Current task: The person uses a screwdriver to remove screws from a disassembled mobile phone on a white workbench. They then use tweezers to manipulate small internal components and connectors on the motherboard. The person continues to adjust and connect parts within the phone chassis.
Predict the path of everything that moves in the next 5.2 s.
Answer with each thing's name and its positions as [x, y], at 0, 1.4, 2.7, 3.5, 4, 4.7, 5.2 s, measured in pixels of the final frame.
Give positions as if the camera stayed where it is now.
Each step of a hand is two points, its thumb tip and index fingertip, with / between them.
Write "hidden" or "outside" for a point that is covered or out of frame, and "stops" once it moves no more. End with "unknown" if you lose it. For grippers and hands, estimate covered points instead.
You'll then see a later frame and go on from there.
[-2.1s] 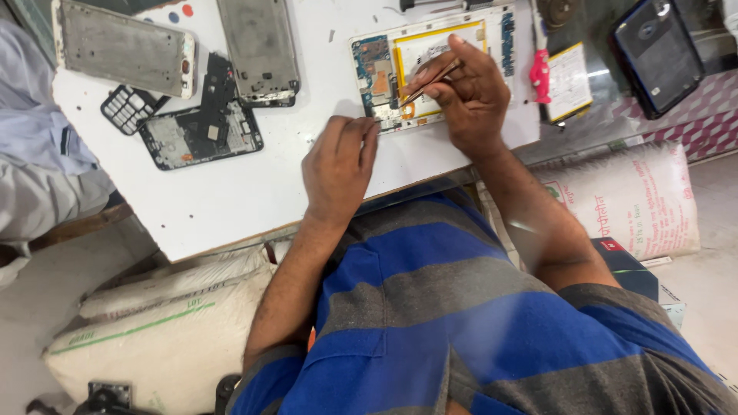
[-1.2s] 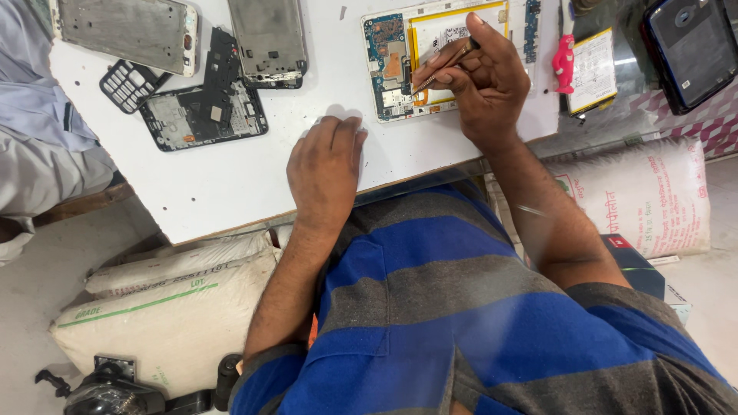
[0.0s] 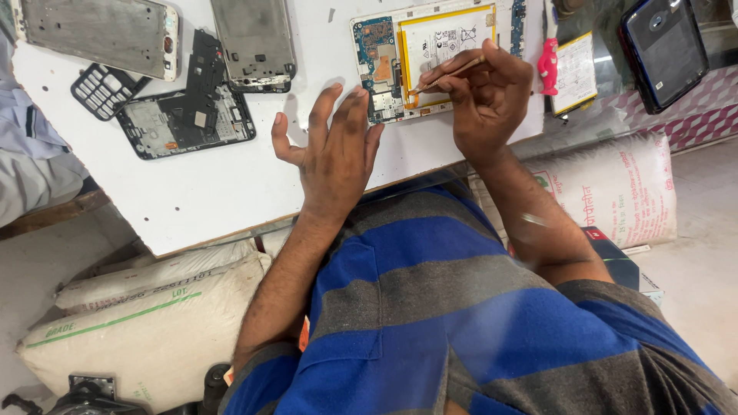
thin metal tweezers: [447, 76] [432, 104] [402, 115] [407, 110] [420, 104] [402, 114] [413, 106]
right hand: [451, 77]/[486, 46] [416, 109]/[438, 88] [409, 108]/[415, 108] [408, 107]/[416, 107] [400, 106]/[419, 93] [405, 110]/[412, 111] [397, 104]/[411, 95]

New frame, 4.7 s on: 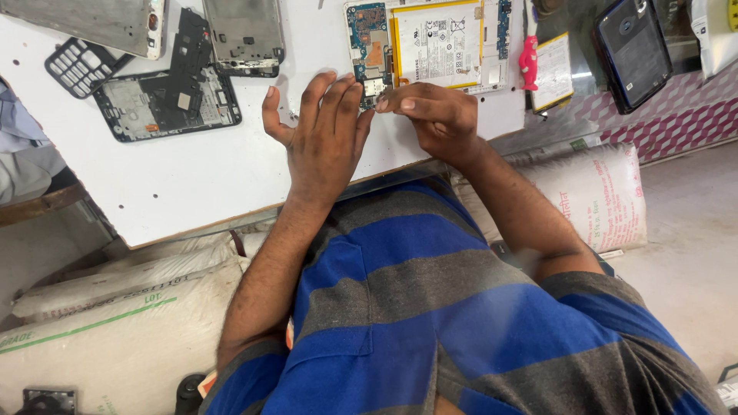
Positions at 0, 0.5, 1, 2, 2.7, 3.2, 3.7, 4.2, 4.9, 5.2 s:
thin metal tweezers: [394, 104] [405, 97] hidden hidden [409, 98] [409, 99] [410, 99] [414, 91] [406, 91] [403, 90]
right hand: [397, 102]/[404, 99] [388, 96]/[404, 84] [393, 102]/[396, 107] [399, 103]/[401, 102] [390, 103]/[401, 83] [387, 107]/[401, 83] [385, 108]/[397, 81] [389, 95]/[402, 70] [400, 97]/[408, 81] [402, 90]/[409, 76]

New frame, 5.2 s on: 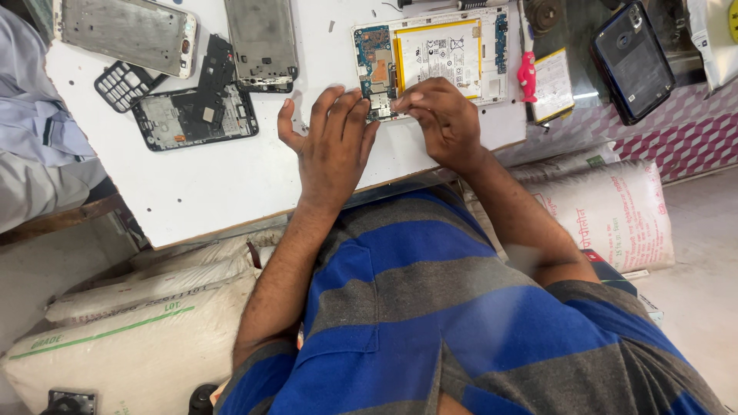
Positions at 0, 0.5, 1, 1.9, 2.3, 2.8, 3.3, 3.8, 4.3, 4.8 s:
thin metal tweezers: [409, 107] [416, 99] [423, 89] [426, 91] [423, 93] [424, 93] [432, 87] [423, 93] [411, 105] [410, 102]
left hand: [377, 123]/[365, 106] [376, 123]/[364, 106] [388, 123]/[372, 114] [341, 138]/[333, 144] [320, 140]/[315, 148] [316, 143]/[310, 146] [309, 141]/[306, 140] [377, 130]/[364, 104] [378, 126]/[366, 103] [372, 121]/[365, 102]
right hand: [408, 108]/[414, 95] [417, 100]/[425, 79] [424, 94]/[447, 56] [426, 95]/[449, 59] [422, 96]/[447, 59] [423, 96]/[447, 59] [430, 92]/[463, 52] [417, 101]/[446, 62] [402, 112]/[421, 86] [400, 110]/[418, 86]

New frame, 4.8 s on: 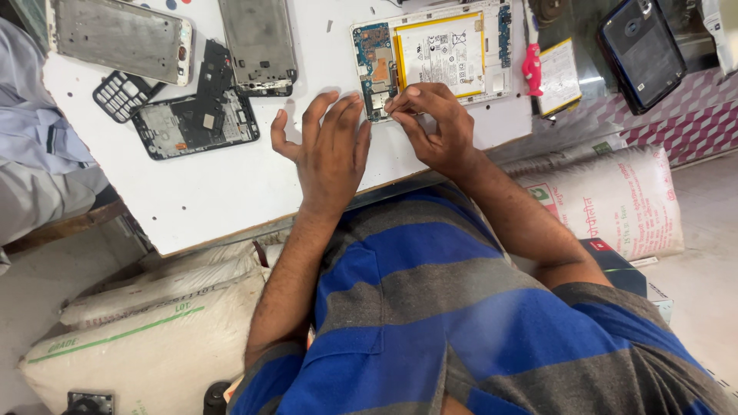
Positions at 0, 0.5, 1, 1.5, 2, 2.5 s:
thin metal tweezers: [404, 104] [403, 104] [402, 108] [400, 110] [397, 118] [388, 120]
right hand: [394, 111]/[411, 87] [394, 111]/[410, 89] [393, 113]/[407, 96] [394, 115]/[407, 99] [377, 129]/[392, 110] [388, 120]/[386, 120]

